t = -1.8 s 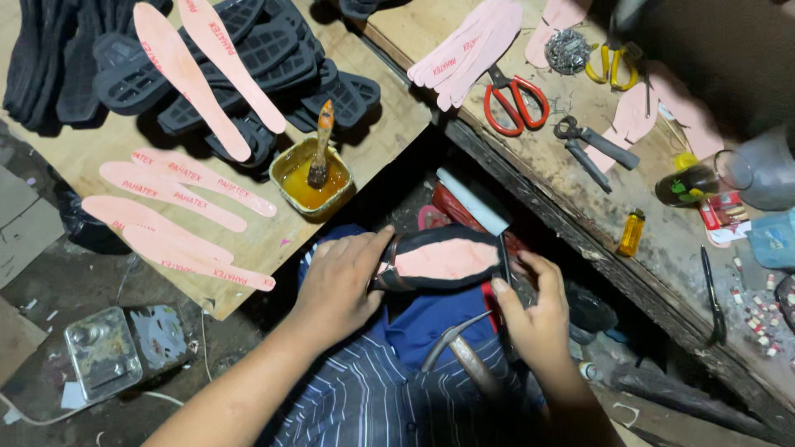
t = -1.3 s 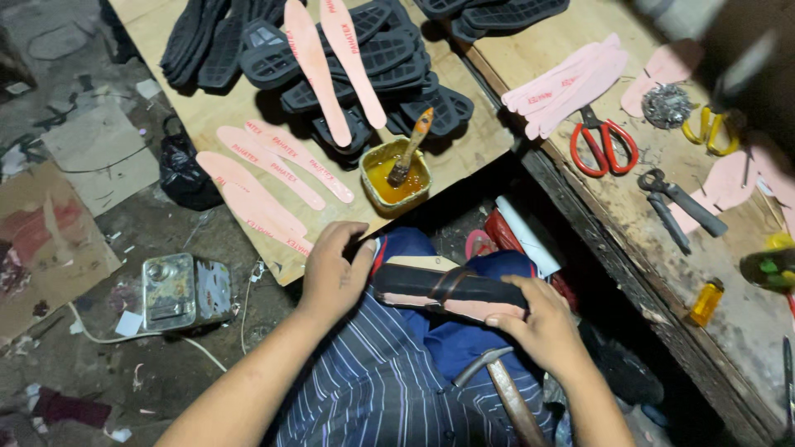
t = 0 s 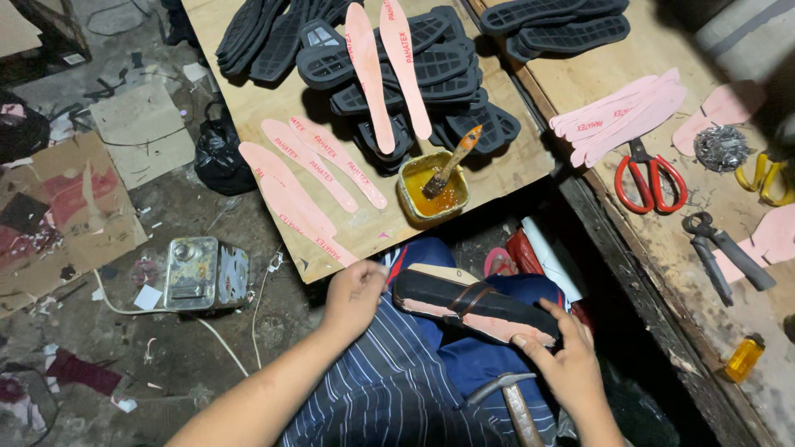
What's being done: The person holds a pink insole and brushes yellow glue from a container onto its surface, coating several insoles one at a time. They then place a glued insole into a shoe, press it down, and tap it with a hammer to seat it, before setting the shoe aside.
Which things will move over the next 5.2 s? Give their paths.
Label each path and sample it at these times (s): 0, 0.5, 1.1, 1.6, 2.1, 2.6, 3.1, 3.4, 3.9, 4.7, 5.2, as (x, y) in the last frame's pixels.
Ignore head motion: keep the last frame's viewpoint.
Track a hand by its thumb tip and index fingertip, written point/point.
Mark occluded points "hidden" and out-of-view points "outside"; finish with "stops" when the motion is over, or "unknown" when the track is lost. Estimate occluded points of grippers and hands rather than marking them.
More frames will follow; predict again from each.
pink insole with edge lettering: (302, 219) (314, 221) (338, 251) (322, 242) (298, 227) (305, 228) stops
mostly plain pink insole: (281, 179) (281, 179) (281, 179) (281, 179) (281, 179) (287, 189) (301, 207) (297, 252) (494, 276) (490, 299) (478, 295)
pink insole printed PAHATEX: (309, 163) (309, 163) (309, 163) (309, 163) (309, 163) (309, 163) (307, 185) stops
left hand: (382, 268)/(385, 274) (361, 268)/(369, 273) (382, 300)/(389, 307) (309, 224)/(309, 231) (252, 139)/(241, 134) (266, 156)/(250, 137) (244, 178)/(255, 166) (260, 216)/(267, 202) (414, 334)/(422, 309) (404, 263)/(420, 251) (398, 259)/(420, 249)
right hand: (518, 341)/(545, 303) (518, 340)/(545, 302) (434, 330)/(434, 305) (373, 268)/(369, 260) (363, 279)/(366, 250) (381, 298)/(382, 268) (382, 293)/(383, 264) (354, 322)/(357, 302) (433, 340)/(442, 297) (523, 339)/(545, 301) (512, 330)/(531, 295)

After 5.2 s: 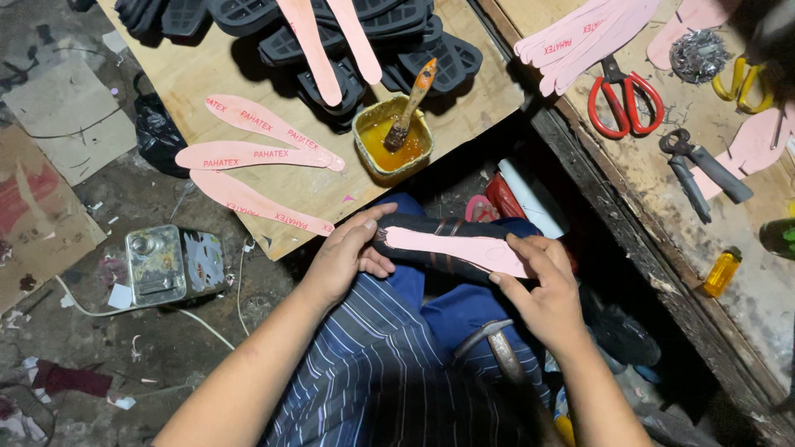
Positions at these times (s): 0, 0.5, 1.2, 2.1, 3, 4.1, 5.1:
black strapped shoe on a last: (450, 248) (451, 247) (455, 247) (454, 245) (466, 244) (459, 242) (451, 238)
cobbler's hammer: (501, 350) (501, 350) (501, 350) (501, 350) (487, 320) (547, 300) (503, 259)
mostly plain pink insole: (455, 250) (455, 249) (451, 251) (448, 258) (465, 246) (457, 236) (442, 233)
left hand: (369, 223)/(392, 209) (397, 244)/(394, 208) (386, 241)/(387, 210) (407, 253)/(400, 217) (429, 242)/(397, 211) (421, 223)/(401, 211) (421, 224)/(406, 213)
right hand: (495, 279)/(511, 240) (494, 279)/(509, 240) (533, 274)/(535, 275) (484, 273)/(511, 229) (467, 359)/(493, 336) (504, 320)/(510, 306) (464, 283)/(482, 262)

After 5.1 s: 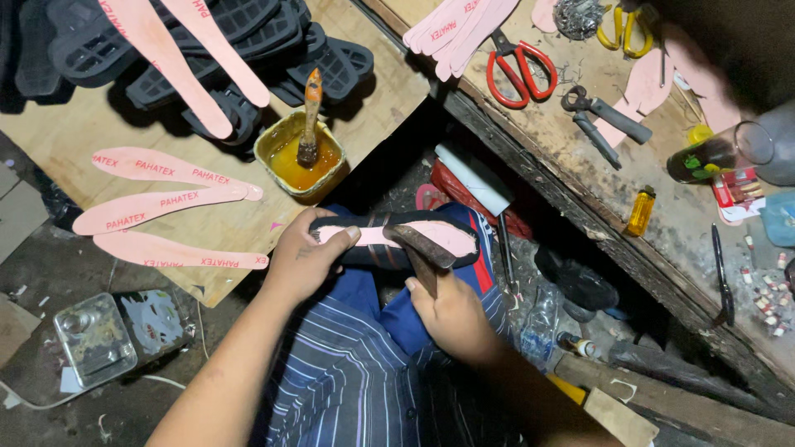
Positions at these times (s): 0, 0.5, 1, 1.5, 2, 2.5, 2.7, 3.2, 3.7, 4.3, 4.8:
black strapped shoe on a last: (388, 241) (390, 242) (399, 241) (393, 244) (407, 249) (399, 249) (410, 249) (458, 256) outside outside outside
cobbler's hammer: (422, 258) (458, 259) (414, 266) (422, 247) (373, 267) (432, 261) (471, 333) hidden hidden hidden hidden
mostly plain pink insole: (383, 236) (387, 237) (405, 235) (396, 241) (420, 252) (399, 245) (416, 248) hidden hidden hidden hidden
left hand: (357, 234)/(342, 226) (361, 234)/(347, 226) (356, 230)/(345, 217) (336, 231)/(348, 220) (305, 219)/(344, 223) (342, 237)/(335, 221) (365, 259)/(351, 221) (452, 297)/(467, 257) (376, 260)/(367, 221) (381, 237)/(374, 212) (374, 231)/(372, 213)
right hand: (414, 281)/(427, 255) (436, 289)/(447, 258) (409, 290)/(418, 254) (420, 291)/(426, 273) (380, 299)/(400, 281) (434, 308)/(442, 295) (480, 362)/(487, 348) (468, 370)/(457, 302) (559, 64)/(536, 42) outside outside

